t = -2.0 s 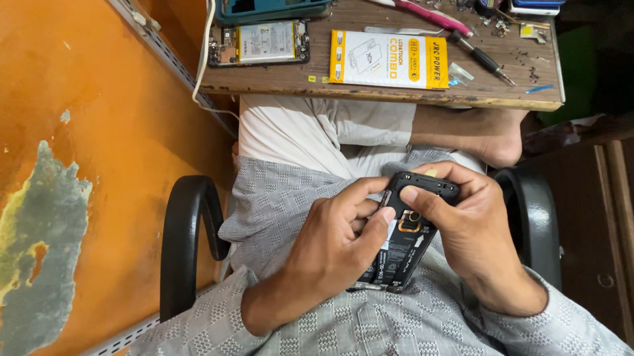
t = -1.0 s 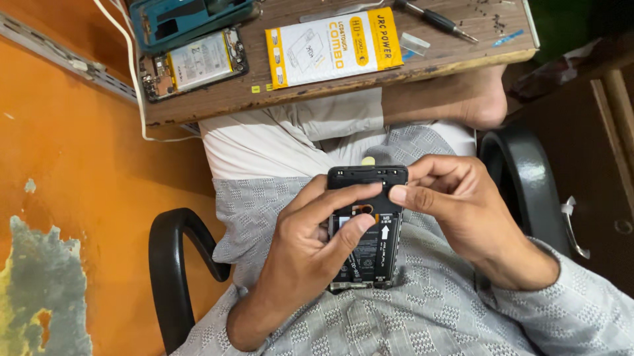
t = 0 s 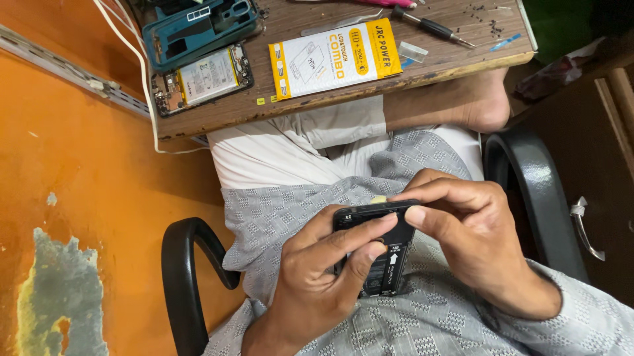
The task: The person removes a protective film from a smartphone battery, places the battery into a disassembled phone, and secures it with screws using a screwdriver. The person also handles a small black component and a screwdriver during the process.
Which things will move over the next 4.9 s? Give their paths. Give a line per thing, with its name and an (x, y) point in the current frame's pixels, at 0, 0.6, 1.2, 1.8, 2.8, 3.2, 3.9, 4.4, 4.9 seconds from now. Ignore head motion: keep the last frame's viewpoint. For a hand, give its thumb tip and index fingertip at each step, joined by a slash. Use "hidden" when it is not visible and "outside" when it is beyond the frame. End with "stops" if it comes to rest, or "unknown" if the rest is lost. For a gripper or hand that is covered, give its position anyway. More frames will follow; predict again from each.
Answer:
black smartphone without back cover: (375, 249) (363, 240) (373, 248) (382, 261) (361, 242) (352, 239) (365, 249) (367, 223) (376, 197)
left hand: (379, 245)/(390, 219) (367, 227)/(373, 193) (374, 241)/(383, 207) (385, 270)/(353, 210) (378, 271)/(387, 244) (378, 272)/(391, 247) (386, 298)/(401, 286) (390, 211)/(382, 193) (387, 196)/(368, 144)
right hand: (412, 215)/(394, 202) (395, 213)/(387, 201) (422, 213)/(390, 184) (416, 247)/(440, 149) (437, 255)/(486, 144) (424, 251)/(474, 144) (462, 287)/(534, 192) (402, 183)/(411, 113) (404, 157)/(410, 119)

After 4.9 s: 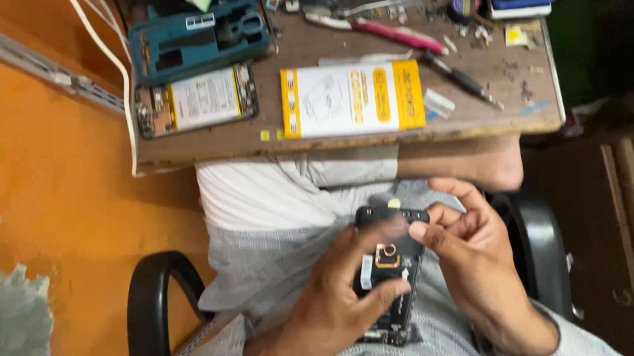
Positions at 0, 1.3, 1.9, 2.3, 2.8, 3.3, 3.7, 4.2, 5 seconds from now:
black smartphone without back cover: (388, 275) (326, 136) (319, 132) (317, 129) (311, 126) stops
left hand: (405, 285)/(388, 219) (340, 149)/(340, 101) (333, 146)/(334, 97) (330, 138)/(332, 90) (329, 135)/(327, 82) (330, 136)/(328, 82) (329, 133)/(329, 80) stops
right hand: (420, 228)/(429, 184) (388, 15)/(382, 11) (393, 4)/outside (373, 6)/outside (375, 6)/(383, 1) (380, 2)/outside (376, 2)/outside (372, 2)/outside (362, 94)/(361, 80)

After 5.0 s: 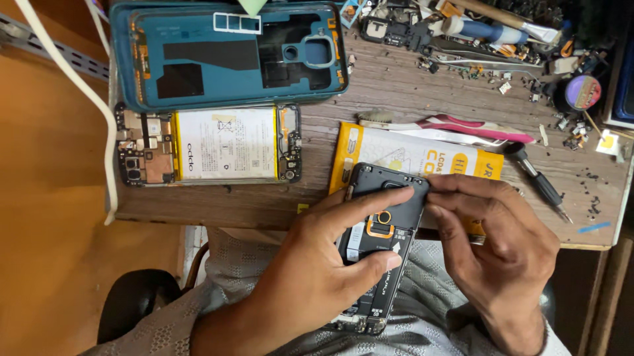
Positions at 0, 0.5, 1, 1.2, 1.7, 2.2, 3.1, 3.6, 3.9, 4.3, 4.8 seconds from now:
left hand: (397, 262)/(411, 192) (397, 259)/(410, 191) (396, 260)/(409, 192) (397, 260)/(409, 190) (394, 263)/(408, 194) (394, 263)/(410, 192) (398, 260)/(410, 188) (398, 258)/(407, 175) stops
right hand: (436, 206)/(443, 194) (437, 205)/(443, 193) (438, 207)/(439, 193) (455, 205)/(454, 189) (473, 79)/(477, 69) (469, 90)/(465, 83) (417, 203)/(428, 191) (418, 208)/(421, 187) (421, 213)/(420, 192) (413, 213)/(415, 198) (415, 213)/(421, 198)

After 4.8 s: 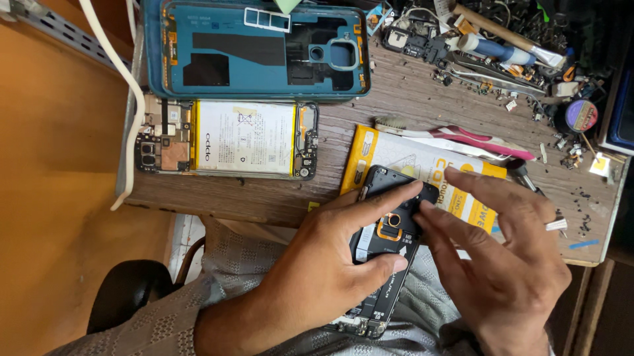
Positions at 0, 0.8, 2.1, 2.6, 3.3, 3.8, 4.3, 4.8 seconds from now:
right hand: (421, 219)/(430, 204) (423, 224)/(418, 202) (505, 114)/(511, 104) (506, 116)/(506, 104) (488, 107)/(489, 107) (488, 190)/(502, 184) (426, 241)/(438, 230) (431, 239)/(437, 228)

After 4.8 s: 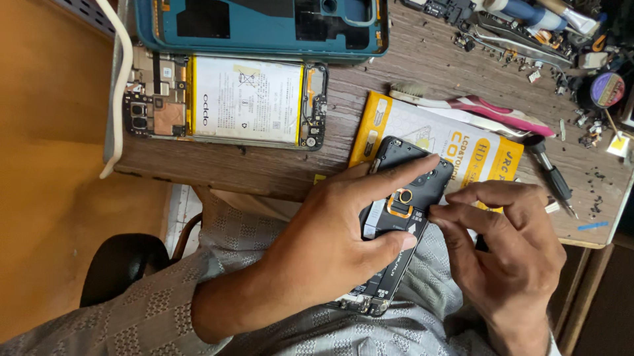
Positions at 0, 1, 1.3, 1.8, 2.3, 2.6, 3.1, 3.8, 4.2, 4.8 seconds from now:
left hand: (415, 242)/(435, 155) (414, 243)/(434, 155) (414, 243)/(435, 156) (407, 246)/(435, 171) (412, 245)/(439, 191) (414, 243)/(435, 195) (410, 240)/(434, 195) (412, 240)/(437, 193) (414, 240)/(435, 194) (413, 240)/(431, 198)
right hand: (438, 216)/(447, 204) (442, 221)/(446, 203) (465, 216)/(476, 205) (517, 80)/(527, 75) (504, 69)/(517, 73) (462, 140)/(473, 126) (431, 153)/(434, 142) (438, 153)/(437, 138) (431, 155)/(434, 138) (427, 158)/(436, 140)

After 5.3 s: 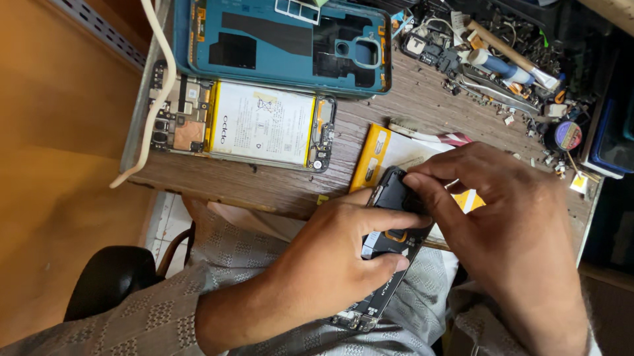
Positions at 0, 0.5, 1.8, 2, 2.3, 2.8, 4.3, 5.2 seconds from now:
right hand: (415, 184)/(422, 173) (420, 183)/(423, 172) (459, 174)/(459, 163) (443, 180)/(440, 167) (426, 183)/(422, 169) (430, 178)/(427, 164) (422, 180)/(427, 171) (429, 180)/(432, 168)

